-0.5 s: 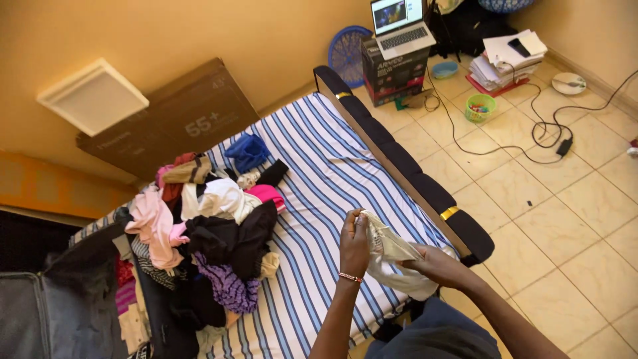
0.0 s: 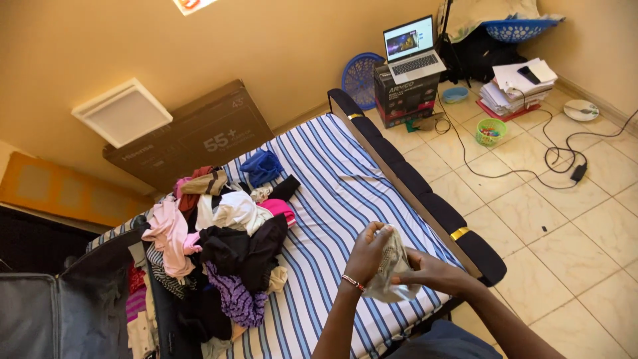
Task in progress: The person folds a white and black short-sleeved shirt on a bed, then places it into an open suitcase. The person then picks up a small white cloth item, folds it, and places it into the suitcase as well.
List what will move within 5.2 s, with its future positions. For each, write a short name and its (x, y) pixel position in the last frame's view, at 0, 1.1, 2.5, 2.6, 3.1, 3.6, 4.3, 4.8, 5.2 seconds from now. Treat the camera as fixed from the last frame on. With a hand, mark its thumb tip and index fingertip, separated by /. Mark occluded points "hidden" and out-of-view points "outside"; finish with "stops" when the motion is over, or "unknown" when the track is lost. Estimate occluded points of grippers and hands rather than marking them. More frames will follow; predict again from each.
white lace underwear: (390, 267) (377, 265) (363, 243) (355, 239) (386, 251) (406, 255) (411, 221) (411, 227) (403, 270)
left hand: (387, 227)/(392, 233) (363, 220)/(375, 227) (336, 220)/(350, 222) (341, 219)/(355, 220) (370, 230)/(377, 228) (396, 256)/(399, 243) (395, 257)/(394, 252) (369, 238)/(373, 236) (382, 233)/(395, 239)
right hand: (394, 276)/(392, 257) (397, 243)/(385, 252) (420, 235)/(415, 241) (422, 233)/(418, 240) (393, 245)/(385, 247) (415, 217)/(393, 226) (441, 185)/(412, 187) (432, 195)/(398, 207) (403, 239)/(397, 255)

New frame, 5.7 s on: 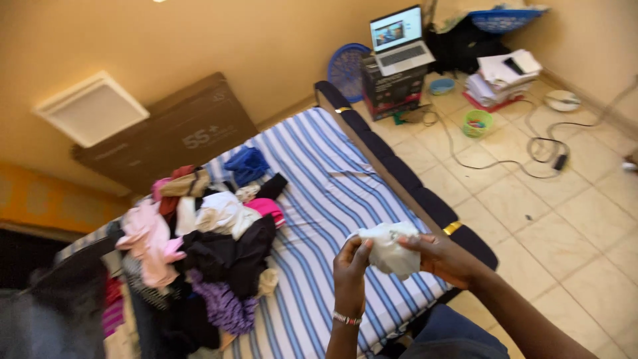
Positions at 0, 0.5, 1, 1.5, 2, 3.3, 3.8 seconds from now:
white lace underwear: (391, 248) (395, 270) (356, 214) (373, 265) (364, 260) (363, 234) (372, 246)
left hand: (367, 242)/(373, 237) (368, 249)/(375, 252) (359, 243)/(360, 250) (368, 301)/(369, 304) (356, 253)/(357, 259) (361, 266)/(364, 266) (382, 272)/(382, 278)
right hand: (404, 237)/(388, 246) (397, 241)/(396, 253) (374, 233)/(384, 240) (396, 271)/(400, 271) (375, 259)/(375, 260) (378, 247)/(379, 244) (386, 266)/(394, 266)

